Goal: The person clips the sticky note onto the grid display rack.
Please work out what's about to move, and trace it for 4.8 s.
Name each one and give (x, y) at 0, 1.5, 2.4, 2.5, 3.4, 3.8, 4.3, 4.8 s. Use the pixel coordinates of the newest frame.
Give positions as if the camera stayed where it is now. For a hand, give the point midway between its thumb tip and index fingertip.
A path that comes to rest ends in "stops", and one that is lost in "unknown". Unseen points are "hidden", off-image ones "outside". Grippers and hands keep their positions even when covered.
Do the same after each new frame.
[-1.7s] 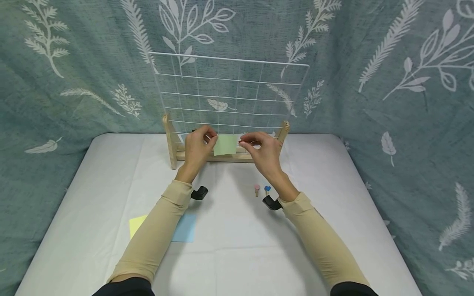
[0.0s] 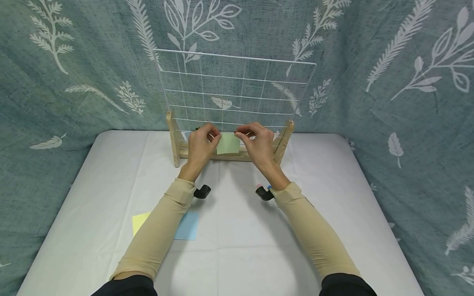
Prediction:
left hand: (226, 135) (226, 135) (226, 135) (225, 135) (219, 136) (217, 140) (216, 144) (215, 148)
right hand: (241, 132) (236, 132) (242, 133) (243, 134) (250, 145) (253, 150) (259, 157) (267, 163)

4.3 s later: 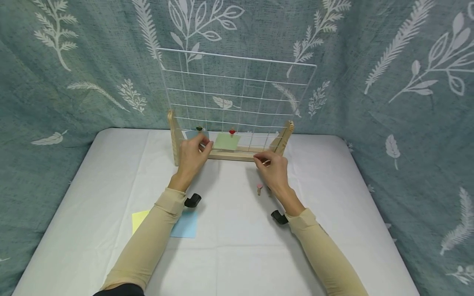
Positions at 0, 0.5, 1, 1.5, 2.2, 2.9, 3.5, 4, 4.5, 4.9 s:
left hand: (217, 143) (216, 147) (213, 153) (209, 158) (201, 169) (193, 186) (186, 201) (186, 209) (185, 215) (182, 215)
right hand: (259, 157) (267, 162) (275, 170) (281, 177) (282, 181) stops

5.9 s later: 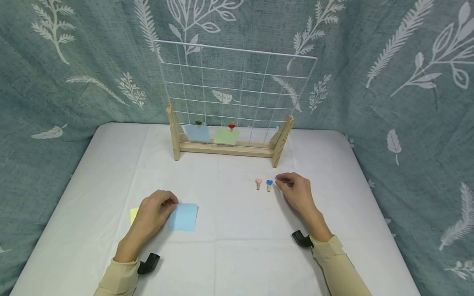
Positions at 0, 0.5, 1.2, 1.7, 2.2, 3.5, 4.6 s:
blue sticky note: (184, 217) (184, 210) (193, 193) (199, 185) (206, 179) (223, 165) (235, 154)
left hand: (183, 203) (183, 196) (192, 184) (198, 178) (205, 173) (221, 158) (235, 147)

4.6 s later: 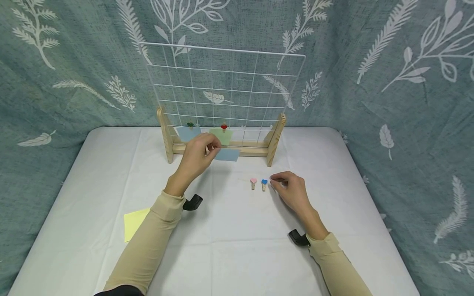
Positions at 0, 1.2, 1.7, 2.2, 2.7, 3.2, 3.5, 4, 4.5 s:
blue sticky note: (227, 155) (238, 147) (242, 145) (247, 141) (250, 140) (253, 138) stops
left hand: (227, 148) (237, 140) (241, 138) (246, 135) (249, 134) (250, 133) stops

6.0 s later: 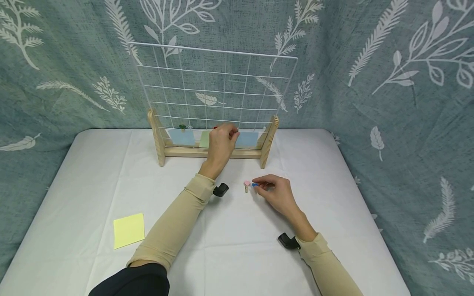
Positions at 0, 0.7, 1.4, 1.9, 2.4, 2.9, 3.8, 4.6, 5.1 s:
blue heart clothespin: (256, 185) (256, 170) (253, 149) (251, 138) (249, 131) stops
right hand: (259, 183) (259, 167) (257, 148) (255, 137) (253, 131) (252, 129) (250, 131) (250, 130) (254, 132)

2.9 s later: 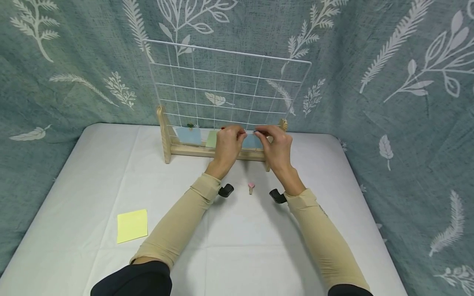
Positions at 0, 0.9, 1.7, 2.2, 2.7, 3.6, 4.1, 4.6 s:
left hand: (252, 134) (251, 134) (251, 135) (251, 135) (250, 136) (225, 146) (200, 159) (188, 167)
right hand: (260, 131) (258, 133) (258, 132) (262, 134) (275, 137) (281, 148) stops

